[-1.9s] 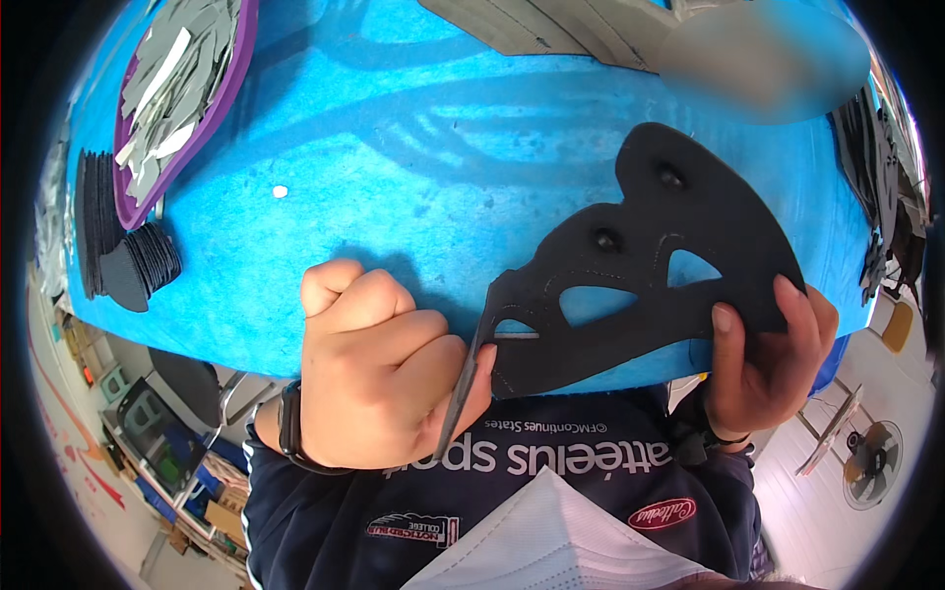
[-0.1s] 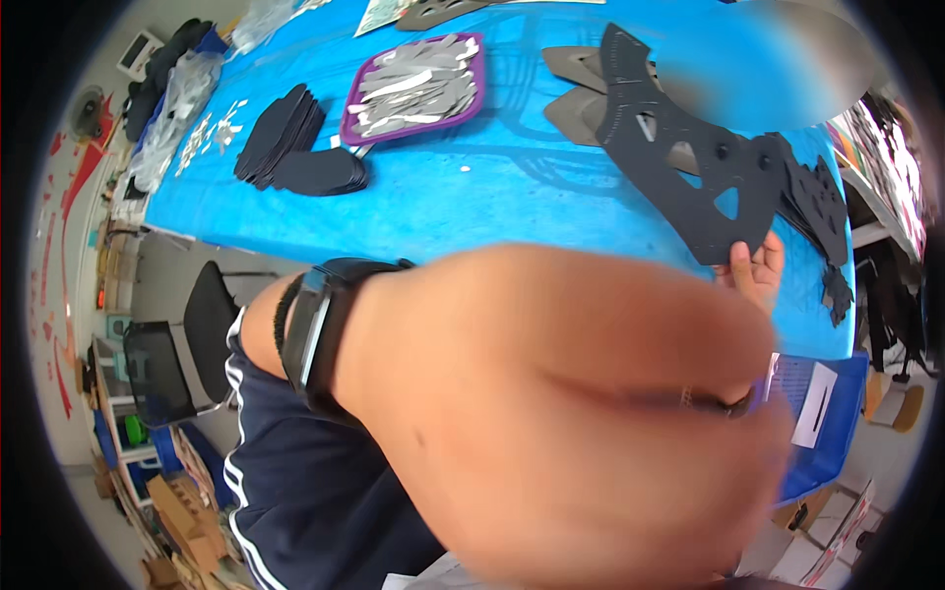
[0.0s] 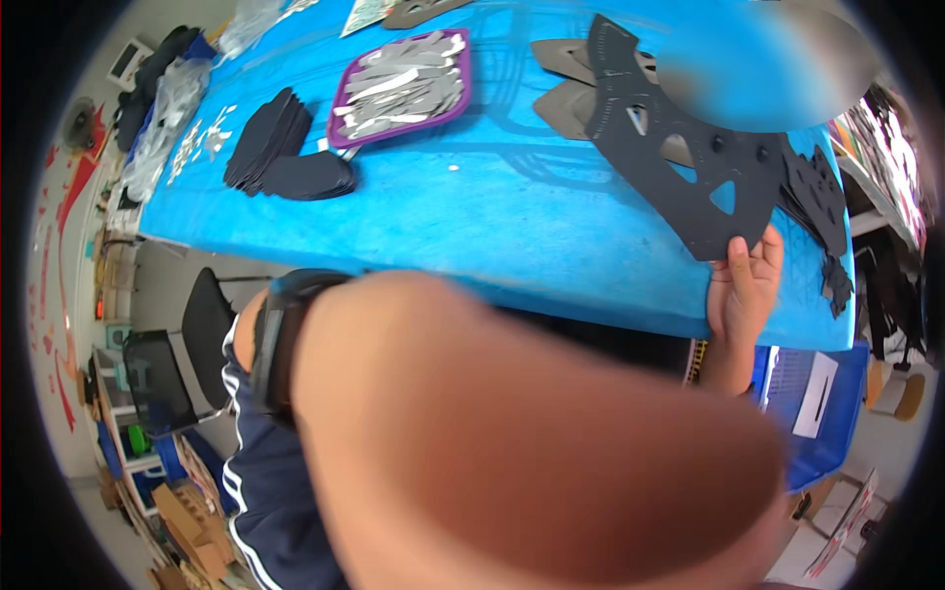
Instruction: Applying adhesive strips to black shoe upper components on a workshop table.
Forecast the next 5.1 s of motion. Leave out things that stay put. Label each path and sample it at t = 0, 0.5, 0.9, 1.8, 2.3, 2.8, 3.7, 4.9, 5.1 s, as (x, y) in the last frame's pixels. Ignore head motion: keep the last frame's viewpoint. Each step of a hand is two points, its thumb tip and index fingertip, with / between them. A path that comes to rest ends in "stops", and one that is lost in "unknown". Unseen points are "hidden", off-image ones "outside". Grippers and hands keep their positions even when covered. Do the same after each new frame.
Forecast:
black shoe upper with cut-outs: (697, 159) (682, 151) (684, 156) (711, 165) (703, 169) (597, 198) (573, 264) stops
narrow white adhesive strip: hidden (440, 49) (396, 33) (568, 262) (576, 262) (495, 225) (481, 264) (551, 274) (551, 274)
left hand: (585, 546)/(643, 535) (433, 53)/(443, 48) (420, 8)/(426, 5) (525, 263)/(521, 252) (573, 307)/(604, 262) (511, 288)/(526, 271) (492, 284)/(487, 257) (495, 284)/(491, 273) (503, 288)/(500, 268)
right hand: (737, 239)/(750, 214) (730, 237)/(743, 214) (732, 241)/(743, 217) (758, 238)/(769, 215) (749, 250)/(767, 224) (724, 260)/(752, 221) (673, 298)/(694, 280) (652, 300)/(664, 290) (652, 292)/(664, 283)

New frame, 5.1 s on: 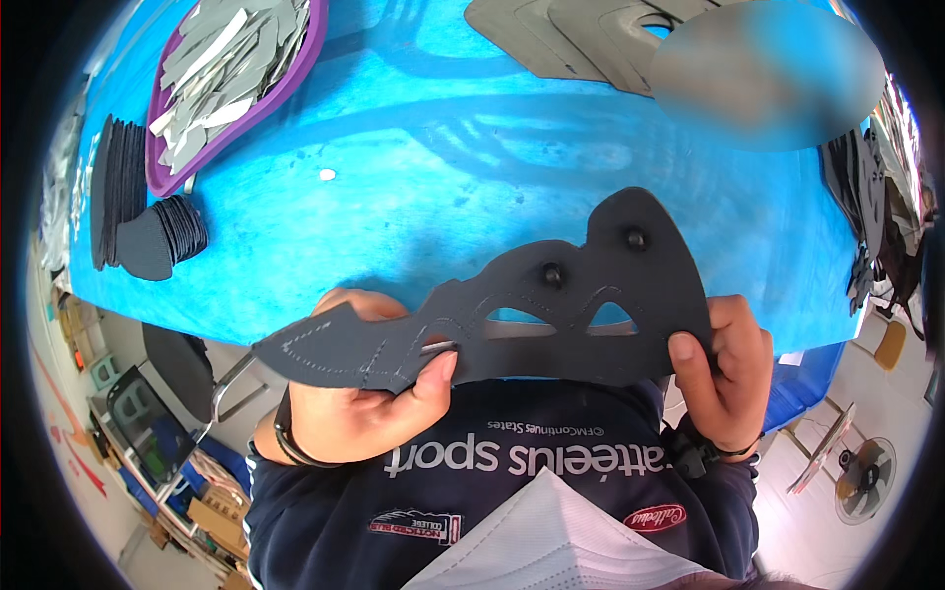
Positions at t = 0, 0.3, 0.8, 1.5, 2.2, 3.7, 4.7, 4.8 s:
black shoe upper with cut-outs: (543, 307) (551, 301) (551, 298) (561, 303) (552, 319) (562, 485) (577, 497) (582, 506)
narrow white adhesive strip: (517, 330) (527, 330) (524, 326) (526, 328) (518, 338) (521, 497) (535, 507) (536, 513)
left hand: (446, 362)/(435, 343) (449, 352)/(436, 325) (450, 343)/(409, 315) (456, 339)/(412, 319) (435, 354)/(382, 295) (490, 528)/(509, 503) (521, 551)/(554, 539) (520, 551)/(554, 541)
right hand: (668, 339)/(687, 327) (674, 334)/(691, 328) (659, 336)/(689, 328) (655, 340)/(688, 332) (662, 350)/(692, 351) (609, 500)/(603, 462) (576, 487)/(595, 454) (579, 502)/(592, 467)

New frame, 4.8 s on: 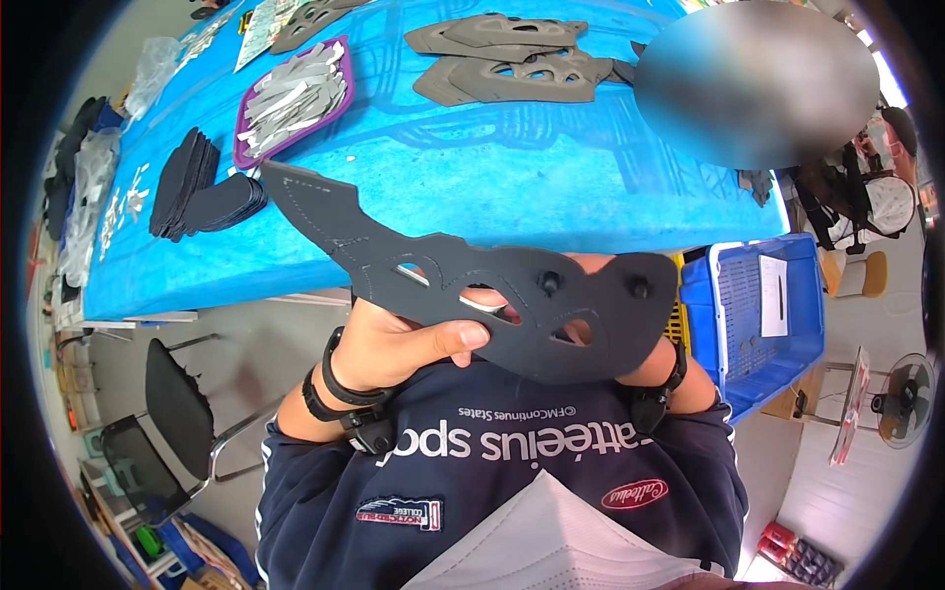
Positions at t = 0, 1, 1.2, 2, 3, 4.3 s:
black shoe upper with cut-outs: (514, 292) (488, 282) (489, 281) (483, 304) (472, 295) (489, 214)
narrow white adhesive strip: (481, 307) (462, 293) (463, 292) (549, 290) (535, 254) (470, 237)
left hand: (473, 331)/(492, 299) (461, 312)/(468, 285) (465, 317)/(471, 285) (455, 326)/(459, 296) (436, 322)/(437, 286) (468, 264)/(476, 231)
right hand: (526, 326)/(519, 280) (567, 325)/(559, 313) (568, 326)/(560, 316) (554, 324)/(558, 304) (536, 326)/(556, 312) (577, 246)/(572, 208)

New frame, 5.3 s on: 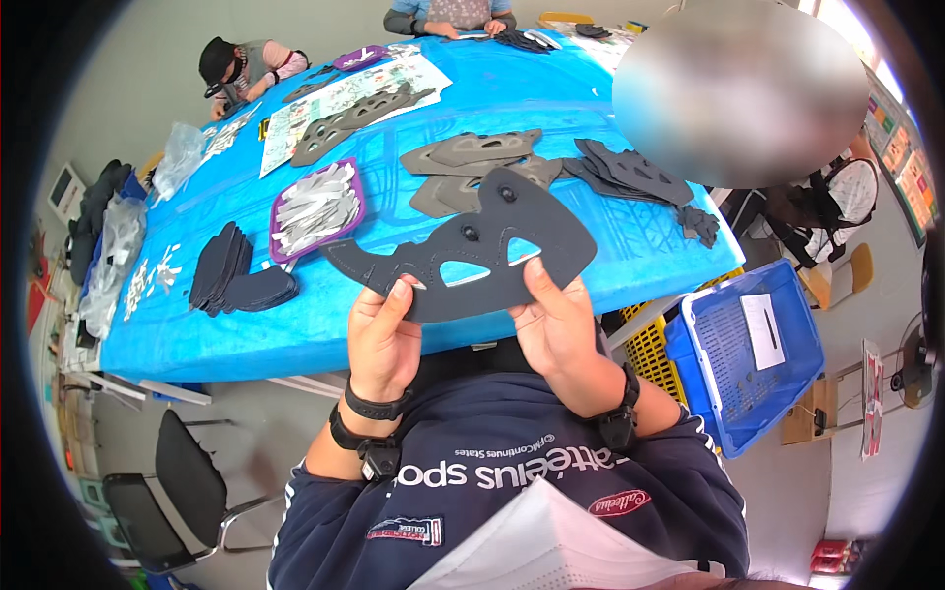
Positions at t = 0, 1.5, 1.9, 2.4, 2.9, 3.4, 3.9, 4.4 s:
black shoe upper with cut-outs: (480, 258) (476, 280) stops
oblong black patch with white backing: (257, 288) (374, 275) (466, 285) (475, 299) (473, 299) (471, 292) (469, 284) (468, 278)
left hand: (397, 278)/(405, 271) (355, 323)/(299, 247) (439, 320)/(428, 266) (434, 334)/(434, 290) (431, 332)/(435, 293) (430, 324)/(436, 288) (457, 332)/(459, 282) (437, 339)/(442, 281)
right hand: (533, 261)/(531, 246) (498, 304)/(501, 227) (529, 305)/(517, 272) (532, 313)/(519, 284) (532, 309)/(518, 282) (525, 302)/(512, 276) (503, 314)/(487, 281) (499, 320)/(501, 271)

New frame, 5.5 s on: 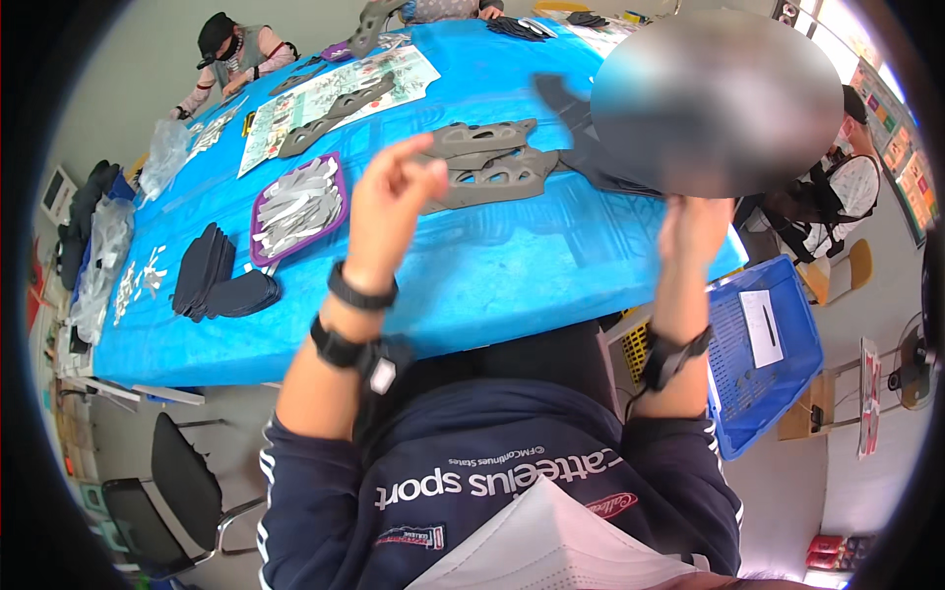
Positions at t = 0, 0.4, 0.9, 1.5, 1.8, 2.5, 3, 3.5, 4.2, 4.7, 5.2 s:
black shoe upper with cut-outs: (598, 147) (621, 150) stops
second black shoe upper with cut-outs: (480, 137) (482, 133) (517, 132) (471, 72) (468, 69) (374, 67) (443, 257) (502, 341) (459, 327) (492, 323) (481, 273)
left hand: (449, 194)/(445, 171) (472, 150)/(467, 135) (513, 145)/(504, 141) (458, 57)/(451, 59) (451, 66)/(444, 69) (268, 105)/(285, 105) (372, 256)/(363, 234) (472, 328)/(462, 313) (373, 319)/(359, 293) (405, 312)/(391, 290) (416, 288)/(341, 234)
right hand: (671, 167)/(687, 153) (658, 161)/(696, 138) (531, 227)/(530, 201) (524, 220)/(518, 198) (505, 135)/(503, 143) (546, 102)/(519, 127) (551, 278)/(553, 256) (483, 334)/(463, 298) (690, 205)/(690, 199) (718, 220)/(733, 219) (558, 319)/(570, 303)

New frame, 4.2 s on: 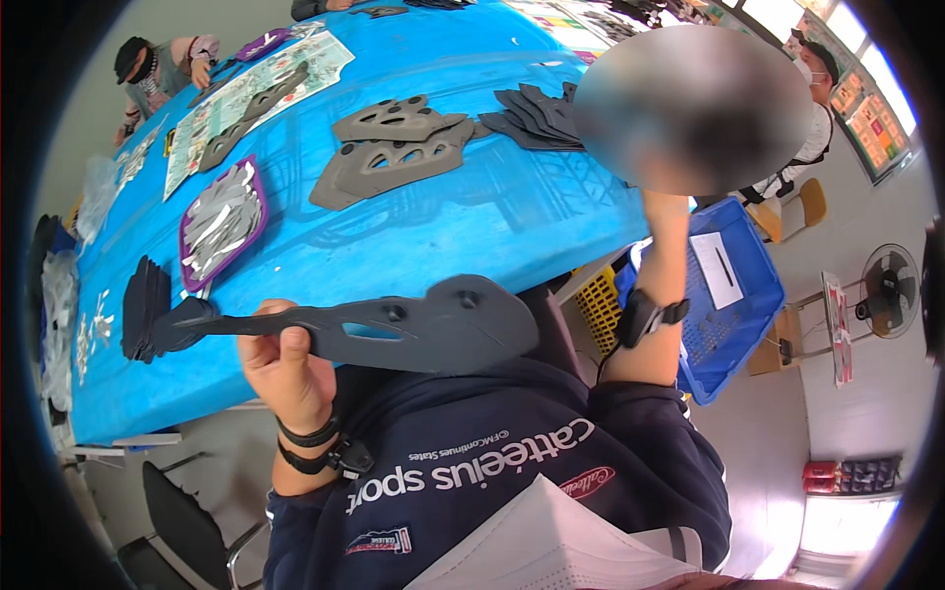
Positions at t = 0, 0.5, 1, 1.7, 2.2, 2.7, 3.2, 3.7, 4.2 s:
second black shoe upper with cut-outs: (387, 327) (420, 319) (403, 263) (404, 224) (261, 259) (290, 249) (435, 201) (502, 170) (516, 175)
left hand: (302, 332)/(284, 305) (333, 318)/(315, 296) (337, 291)/(257, 245) (437, 304)/(410, 268) (263, 298)/(266, 267) (297, 307)/(297, 262) (379, 298)/(384, 283) (203, 249)/(202, 229) (276, 231)/(298, 207)
right hand: (630, 157)/(630, 151) (662, 170)/(678, 168) (498, 298)/(508, 279) (473, 286)/(452, 260) (667, 154)/(669, 145) (668, 154)/(668, 140) (527, 226)/(525, 207) (553, 187)/(557, 173) (563, 197)/(565, 180)

